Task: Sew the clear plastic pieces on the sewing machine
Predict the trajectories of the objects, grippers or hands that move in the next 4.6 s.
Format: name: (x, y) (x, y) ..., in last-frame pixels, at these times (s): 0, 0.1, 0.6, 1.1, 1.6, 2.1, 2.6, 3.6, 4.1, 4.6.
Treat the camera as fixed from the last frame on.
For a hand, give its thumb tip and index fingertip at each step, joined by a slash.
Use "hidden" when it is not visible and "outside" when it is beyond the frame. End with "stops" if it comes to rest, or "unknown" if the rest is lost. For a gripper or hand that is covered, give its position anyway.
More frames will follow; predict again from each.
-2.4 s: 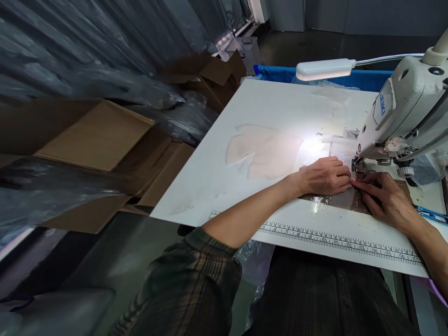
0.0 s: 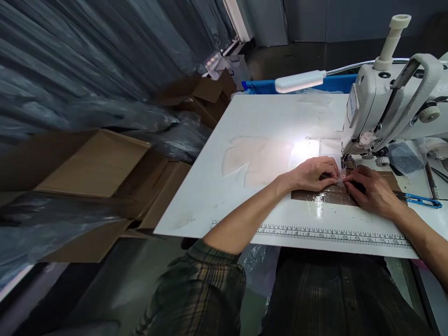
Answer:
clear plastic piece: (332, 168) (332, 169) (332, 167) (332, 167) (333, 167) (331, 162) (331, 159) (327, 154) (327, 151) (328, 136)
left hand: (335, 181)/(334, 183) (335, 186)/(337, 183) (335, 178)/(334, 181) (337, 179)/(338, 182) (338, 182)/(336, 185) (336, 187)/(337, 186) (334, 185)/(340, 178) (334, 180)/(339, 167) (333, 174)/(341, 156) (336, 130)/(335, 119)
right hand: (347, 183)/(342, 183) (347, 181)/(342, 182) (343, 186)/(343, 182) (347, 181)/(343, 183) (357, 175)/(350, 172) (350, 183)/(339, 175) (350, 182)/(339, 174) (363, 161)/(362, 173) (360, 172)/(356, 168) (355, 174)/(351, 164)

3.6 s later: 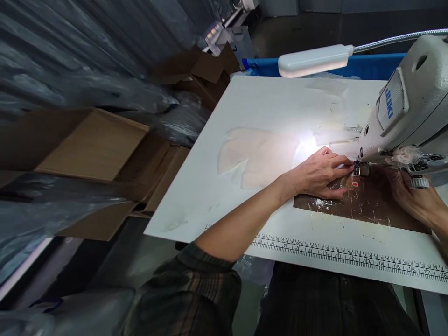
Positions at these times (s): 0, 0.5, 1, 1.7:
clear plastic piece: (340, 156) (341, 153) (342, 134) (323, 128)
left hand: (345, 188)/(352, 172) (345, 181)/(357, 160) (353, 128)/(353, 113) (328, 123)/(332, 125)
right hand: (384, 170)/(379, 182) (379, 182)/(372, 175) (372, 183)/(367, 170) (372, 181)/(367, 168)

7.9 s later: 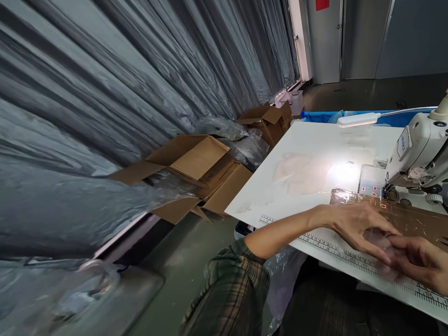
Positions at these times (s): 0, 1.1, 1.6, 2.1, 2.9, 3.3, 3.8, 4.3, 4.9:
clear plastic piece: (382, 248) (381, 207) (382, 221) (383, 209) (371, 210) stops
left hand: (387, 262)/(401, 250) (363, 176)/(354, 183) (374, 196)/(358, 197) (358, 195)/(359, 187) (371, 188)/(367, 199) (363, 197)/(359, 185) (358, 196)/(355, 186) (359, 196)/(355, 185) (359, 192)/(355, 184)
right hand: (385, 258)/(373, 256) (403, 196)/(400, 208) (401, 246)/(392, 235) (401, 202)/(418, 212) (379, 208)/(373, 203) (388, 213)/(376, 204) (390, 212)/(376, 202) (393, 218)/(378, 212) (393, 225)/(376, 220)

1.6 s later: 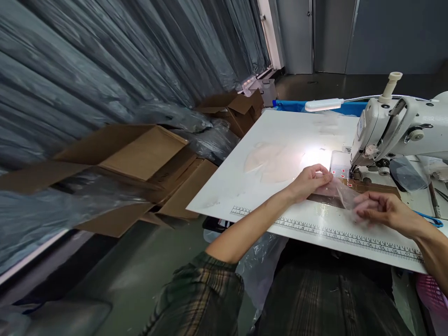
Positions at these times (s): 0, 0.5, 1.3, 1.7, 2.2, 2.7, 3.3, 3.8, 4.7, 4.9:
clear plastic piece: (346, 196) (349, 188) (338, 189) stops
left hand: (339, 175)/(327, 178) (328, 178)/(329, 170) (338, 169)/(336, 181) (332, 179)/(329, 169) (328, 178)/(326, 171) (329, 179)/(326, 170) (329, 175)/(326, 168) (345, 192)/(344, 184) (344, 185)/(349, 173) (344, 185)/(348, 173)
right hand: (359, 212)/(355, 208) (362, 180)/(375, 187) (344, 185)/(341, 183) (353, 191)/(344, 185) (354, 189)/(344, 183) (357, 195)/(345, 191) (357, 200)/(344, 199) (357, 199)/(345, 197) (356, 194)/(346, 187) (357, 194)/(346, 187)

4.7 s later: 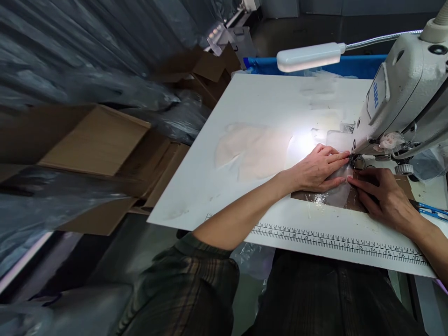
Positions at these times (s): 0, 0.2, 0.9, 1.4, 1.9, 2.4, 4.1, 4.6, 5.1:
clear plastic piece: (338, 187) (338, 187) (339, 183) (339, 185) (340, 184) (339, 179) (338, 157) (336, 150) (336, 149)
left hand: (344, 179)/(350, 162) (344, 179)/(349, 162) (345, 180)/(350, 164) (347, 179)/(349, 164) (343, 190)/(344, 183) (345, 186)/(342, 175) (342, 184)/(341, 173) (343, 181)/(342, 166) (343, 174)/(346, 156)
right hand: (360, 190)/(346, 181) (360, 190)/(346, 182) (360, 190)/(345, 182) (361, 190)/(345, 181) (361, 189)/(345, 178) (361, 191)/(347, 182) (358, 185)/(348, 172) (376, 161)/(375, 175) unknown

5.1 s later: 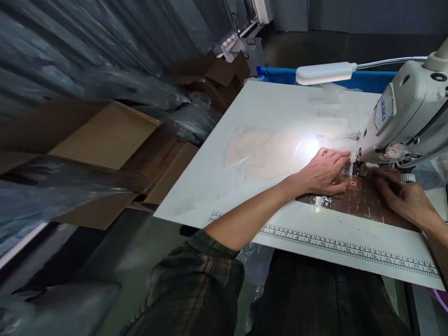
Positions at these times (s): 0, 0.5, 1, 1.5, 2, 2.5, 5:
clear plastic piece: (341, 156) (336, 154) (332, 149) (323, 116) hidden hidden hidden
left hand: (347, 180)/(350, 163) (350, 182)/(345, 159) (340, 167)/(342, 151) (334, 105)/(330, 118) (315, 120)/(319, 124) (316, 127)/(318, 119) (360, 207)/(354, 201)

